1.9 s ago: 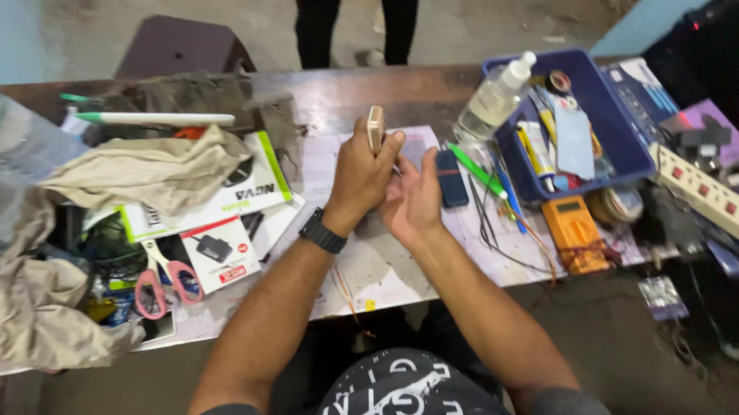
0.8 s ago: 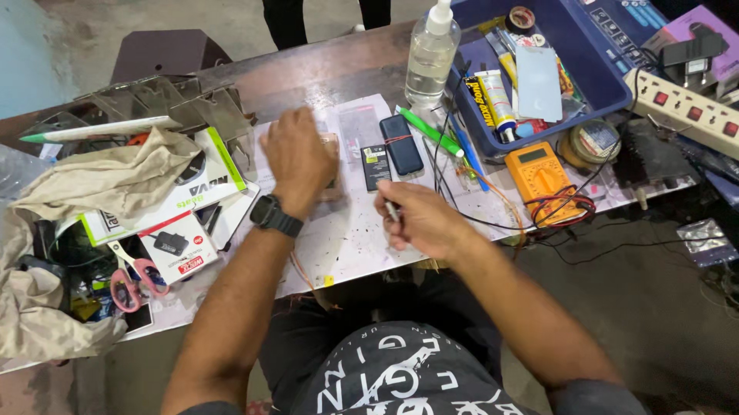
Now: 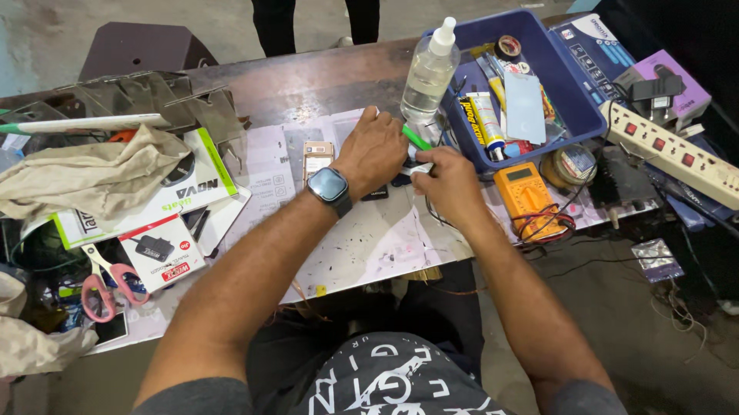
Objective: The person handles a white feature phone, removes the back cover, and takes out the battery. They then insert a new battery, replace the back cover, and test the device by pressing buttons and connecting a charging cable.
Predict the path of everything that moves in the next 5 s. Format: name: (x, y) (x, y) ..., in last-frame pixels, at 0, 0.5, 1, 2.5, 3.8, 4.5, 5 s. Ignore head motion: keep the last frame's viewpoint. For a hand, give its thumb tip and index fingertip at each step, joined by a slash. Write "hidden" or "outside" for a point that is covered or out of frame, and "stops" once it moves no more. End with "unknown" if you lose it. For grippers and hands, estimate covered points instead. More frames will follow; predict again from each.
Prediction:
white and gold feature phone: (318, 161) (318, 161) (318, 161) (318, 161) (318, 161) (327, 164) (338, 157)
black phone battery: (375, 191) (375, 191) (375, 191) (375, 191) (375, 191) (373, 152) (372, 121)
dark blue phone with red rubber band: (408, 165) (401, 169) (400, 169) (359, 258) hidden hidden hidden
silver phone battery: (419, 169) (404, 167) hidden hidden hidden hidden hidden
left hand: (399, 149)/(394, 148) (395, 151)/(398, 144) (399, 145)/(398, 143) (240, 323)/(251, 324) (250, 314)/(262, 314) (326, 184)/(289, 160) (339, 183)/(318, 164)
right hand: (415, 176)/(416, 155) (409, 175)/(407, 162) (401, 159)/(407, 148) (385, 271)/(365, 247) (380, 204)/(382, 178) (374, 164)/(380, 150) (377, 113)/(362, 99)

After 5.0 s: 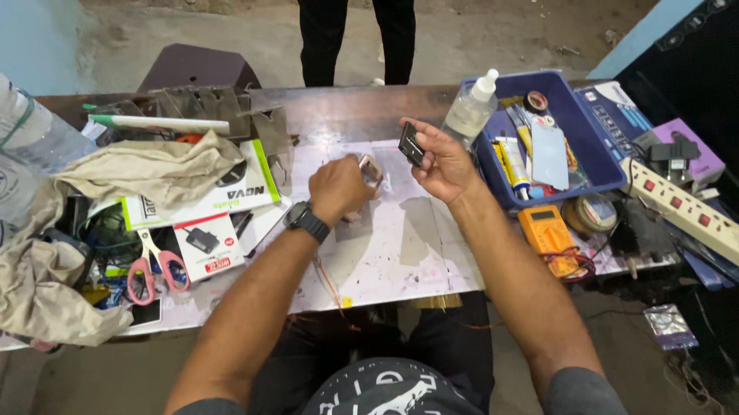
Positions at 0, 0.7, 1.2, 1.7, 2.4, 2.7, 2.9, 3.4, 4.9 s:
white and gold feature phone: (368, 175) (375, 165) (372, 166) (381, 169) (381, 162) (380, 162) (379, 160) (381, 161) (363, 146)
black phone battery: (412, 144) (398, 138) (412, 139) (405, 134) (372, 156) (371, 156) (371, 155) (369, 158) hidden
left hand: (374, 196)/(355, 178) (341, 119)/(385, 138) (333, 121)/(379, 139) (331, 123)/(388, 142) (331, 121)/(386, 136) (333, 122)/(386, 137) (334, 122)/(383, 141) (353, 126)/(382, 144) (345, 127)/(349, 120)
right hand: (419, 137)/(406, 124) (412, 123)/(397, 109) (418, 128)/(415, 119) (418, 129)/(419, 103) (388, 152)/(389, 136) (384, 151)/(387, 134) (386, 149)/(390, 133) (384, 152)/(385, 137) (373, 162)/(372, 125)

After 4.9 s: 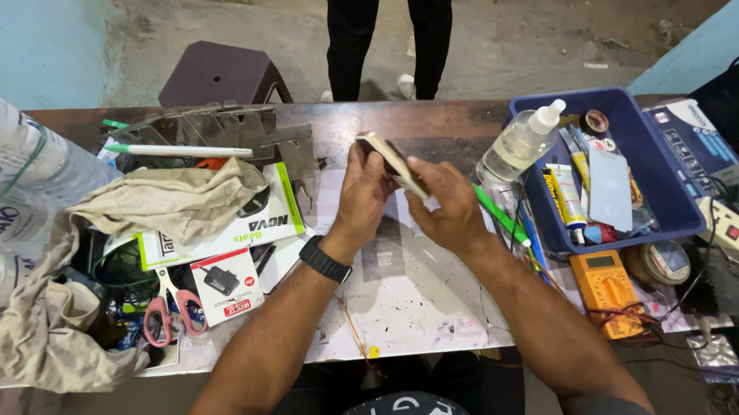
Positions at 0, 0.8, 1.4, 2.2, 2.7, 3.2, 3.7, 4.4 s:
white and gold feature phone: (394, 164) (412, 171) (415, 166) (411, 163) (409, 163) (404, 162) (398, 160) (379, 175)
black phone battery: hidden (408, 176) (408, 170) (407, 169) (407, 169) (397, 162) (386, 157) hidden
left hand: (379, 156)/(383, 145) (403, 176)/(392, 147) (401, 169)/(402, 134) (408, 189)/(407, 134) (405, 189)/(403, 137) (404, 174)/(393, 137) (409, 170)/(390, 145) (359, 161)/(370, 144)
right hand: (408, 195)/(411, 158) (439, 175)/(401, 186) (444, 172)/(403, 176) (436, 172)/(402, 168) (438, 173)/(401, 164) (424, 182)/(401, 150) (397, 201)/(408, 153) (405, 205)/(391, 197)

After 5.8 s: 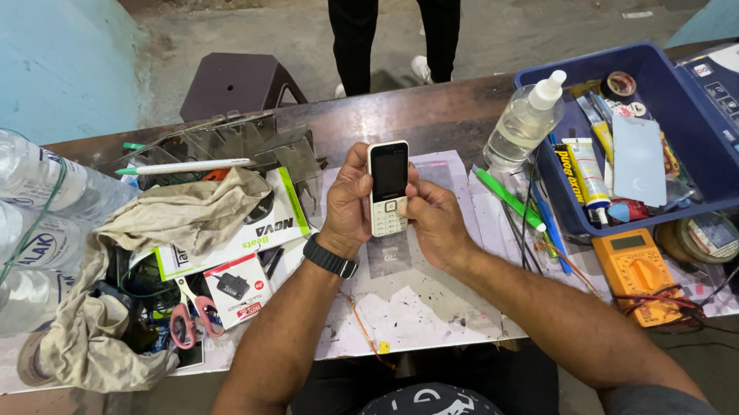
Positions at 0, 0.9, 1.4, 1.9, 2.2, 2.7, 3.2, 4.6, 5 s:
white and gold feature phone: (388, 188) (389, 191) (389, 188) (398, 157) (408, 148) (402, 157) (402, 159) (434, 138) (410, 264)
black phone battery: hidden hidden hidden (381, 189) (366, 185) hidden hidden (343, 183) (336, 193)
left hand: (365, 177)/(376, 155) (367, 180)/(377, 160) (370, 176)/(377, 157) (365, 150)/(357, 152) (354, 149)/(349, 157) (384, 161)/(387, 148) (386, 165)/(388, 153) (316, 202)/(317, 189) (383, 259)/(380, 232)
right hand: (404, 207)/(398, 200) (405, 207)/(397, 201) (406, 203)/(396, 196) (418, 167)/(409, 154) (435, 155)/(412, 148) (422, 185)/(404, 154) (414, 193)/(402, 163) (452, 149)/(441, 152) (435, 247)/(398, 270)

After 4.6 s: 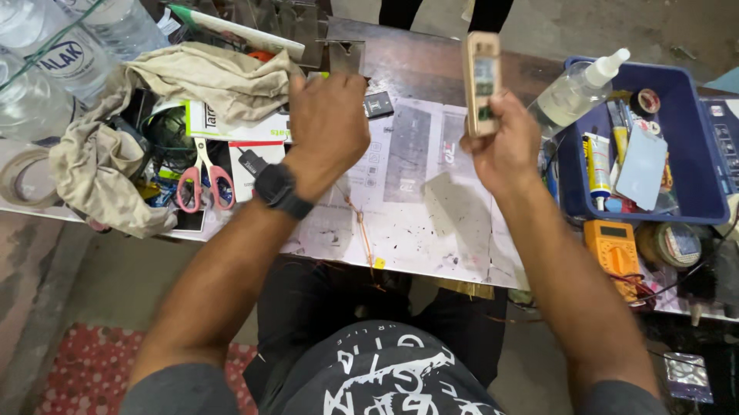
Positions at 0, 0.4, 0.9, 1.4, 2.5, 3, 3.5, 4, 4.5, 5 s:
white and gold feature phone: (483, 84) (430, 188) (487, 187) (450, 188) (458, 169) (455, 170) (447, 174) (445, 176) (449, 171) (451, 168)
left hand: (356, 107)/(360, 95) (409, 174)/(416, 146) (344, 234)/(360, 216) (337, 233)/(347, 222) (444, 169)/(458, 137) (440, 172)/(453, 144) (436, 174)/(444, 149) (436, 176)/(444, 151) (432, 172)/(449, 156) (446, 170)/(455, 155)
right hand: (496, 100)/(483, 100) (455, 181)/(412, 195) (509, 200)/(478, 161) (465, 203)/(444, 176) (461, 198)/(453, 149) (461, 196)/(449, 155) (458, 199)/(443, 161) (458, 197)/(442, 162) (460, 190)/(445, 157) (451, 187)/(446, 153)

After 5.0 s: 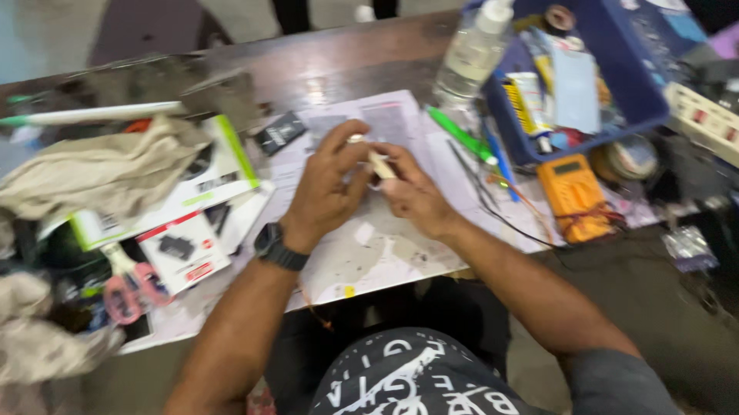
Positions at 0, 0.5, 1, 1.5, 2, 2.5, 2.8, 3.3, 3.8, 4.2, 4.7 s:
white and gold feature phone: (379, 164) (381, 183) (382, 183) (385, 182) (378, 176) (381, 181) (389, 187) (387, 189) (388, 185) stops
left hand: (371, 171)/(374, 153) (359, 183)/(363, 157) (365, 185)/(358, 160) (366, 185)/(362, 158) (361, 182)/(363, 159) (359, 175)/(360, 159) (356, 179)/(362, 162) (356, 179)/(361, 164) (354, 176)/(361, 161) (354, 175)/(358, 164) (352, 174)/(352, 166)
right hand: (387, 182)/(373, 146) (397, 188)/(370, 166) (402, 191)/(373, 175) (401, 190)/(376, 176) (394, 189)/(372, 172) (415, 192)/(412, 173) (537, 166)/(541, 156) (493, 173)/(505, 155) (452, 213)/(454, 205) (423, 230)/(431, 224) (426, 229)/(433, 225)

